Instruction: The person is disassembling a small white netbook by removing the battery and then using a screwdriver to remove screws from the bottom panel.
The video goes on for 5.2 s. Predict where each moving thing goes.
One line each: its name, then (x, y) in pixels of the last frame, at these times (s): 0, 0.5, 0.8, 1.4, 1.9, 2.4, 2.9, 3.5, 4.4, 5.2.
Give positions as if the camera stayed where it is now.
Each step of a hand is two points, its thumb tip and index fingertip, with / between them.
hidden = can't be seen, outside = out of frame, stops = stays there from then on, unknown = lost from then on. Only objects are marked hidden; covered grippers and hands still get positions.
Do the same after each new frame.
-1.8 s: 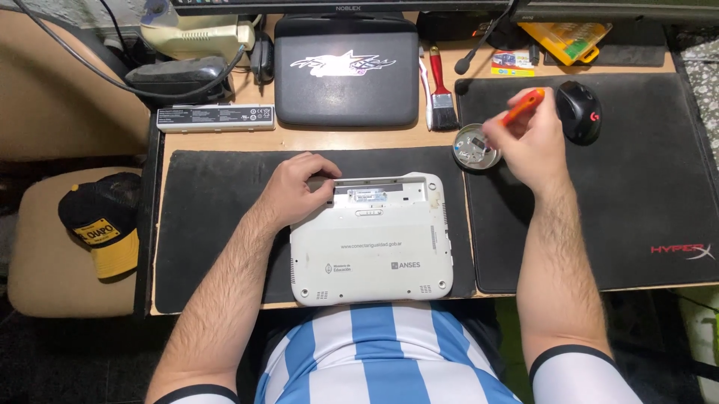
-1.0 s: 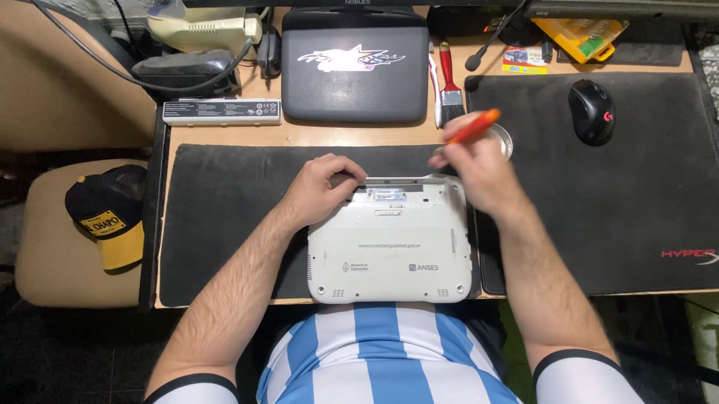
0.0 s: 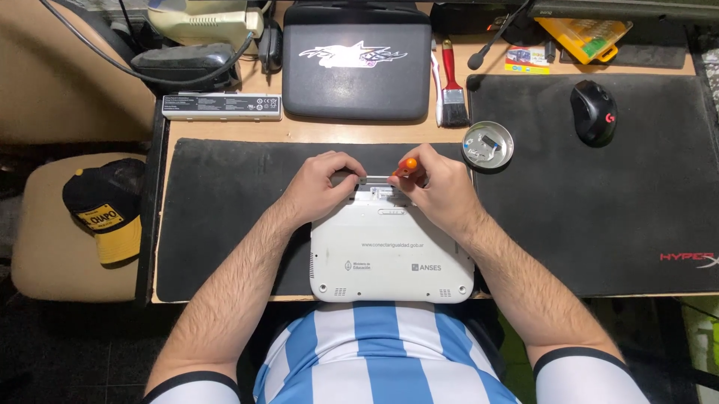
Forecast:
orange-red screwdriver: (406, 168) (403, 176) (403, 170) (406, 174) (408, 177) (410, 173) (407, 166) (421, 161) (458, 127) (372, 172)
right hand: (399, 179)/(403, 163) (397, 183)/(394, 164) (395, 179)/(392, 159) (412, 170)/(406, 152) (400, 188)/(407, 162) (401, 180)/(407, 165) (413, 165)/(397, 162) (408, 169)/(405, 158) (441, 142)/(446, 143) (371, 177)/(368, 163)

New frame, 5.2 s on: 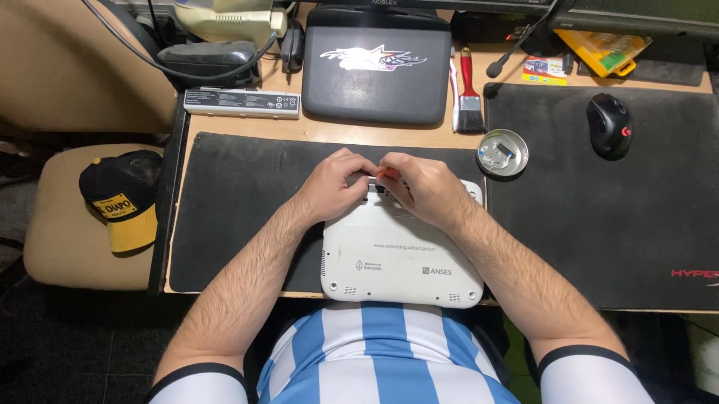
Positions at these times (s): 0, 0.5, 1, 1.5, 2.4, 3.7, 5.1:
right hand: (386, 178)/(384, 164) (386, 180)/(386, 167) (376, 173)/(376, 154) (389, 190)/(382, 163) (384, 187)/(382, 163) (386, 177)/(378, 169) (402, 160)/(387, 155)

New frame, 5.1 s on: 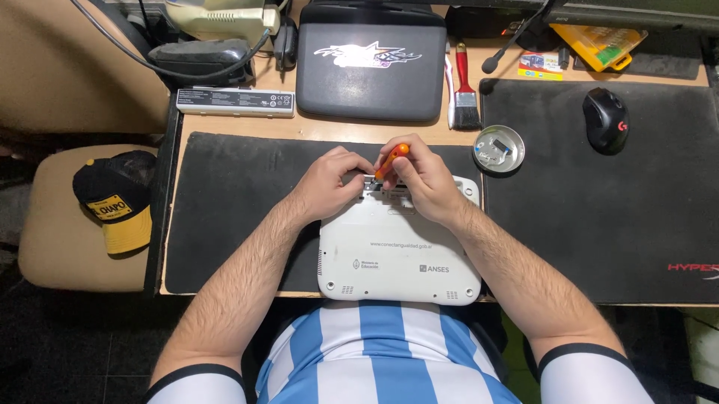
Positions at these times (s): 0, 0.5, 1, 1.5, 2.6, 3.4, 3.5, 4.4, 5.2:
orange-red screwdriver: (391, 160) (407, 155) (546, 113) (545, 112) (441, 174) (433, 179) stops
right hand: (398, 156)/(383, 152) (411, 150)/(399, 146) (517, 127)/(530, 119) (530, 116)/(538, 117) (429, 184)/(436, 160) (426, 186)/(418, 163) (429, 190)/(424, 156) (431, 185)/(438, 168) (445, 172)/(434, 155)

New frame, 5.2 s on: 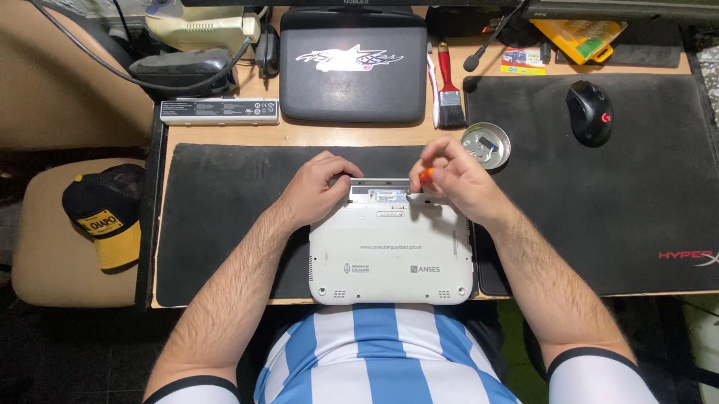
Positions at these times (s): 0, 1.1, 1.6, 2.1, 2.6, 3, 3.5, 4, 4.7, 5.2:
orange-red screwdriver: (424, 178) (420, 178) (420, 173) (519, 115) (514, 112) (392, 151) (332, 170) stops
left hand: (346, 177)/(360, 176) (346, 176)/(360, 176) (346, 177)/(360, 177) (342, 172)/(359, 173) (322, 155)/(331, 156) (328, 161)/(336, 159) (330, 160)/(329, 166) (328, 163)/(336, 162) (329, 162)/(327, 169) (327, 163)/(333, 160)
right hand: (431, 171)/(420, 155) (428, 166)/(409, 172) (426, 171)/(407, 161) (491, 127)/(499, 113) (497, 113)/(506, 114) (381, 172)/(384, 119) (335, 184)/(317, 158) (332, 180)/(319, 162) (331, 182)/(322, 159) (325, 177)/(330, 154)

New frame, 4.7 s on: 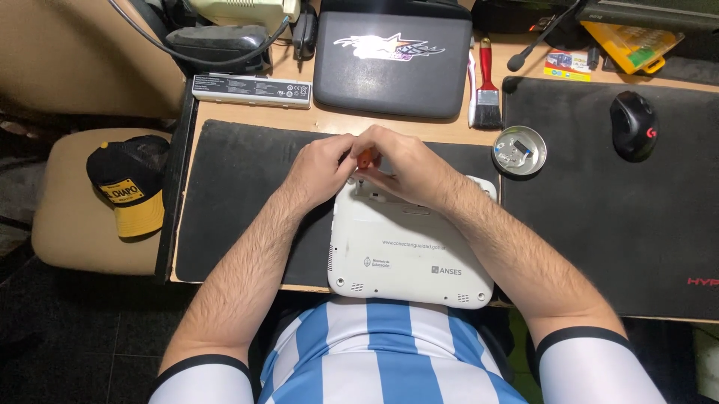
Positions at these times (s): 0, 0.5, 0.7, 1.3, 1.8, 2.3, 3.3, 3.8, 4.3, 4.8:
right hand: (361, 173)/(355, 148) (358, 167)/(365, 144) (361, 156)/(355, 163) (360, 156)/(358, 143) (356, 166)/(351, 158) (358, 157)/(339, 157) (362, 158)/(349, 148) (358, 165)/(347, 167) (357, 170)/(356, 161) (357, 164)/(349, 155)

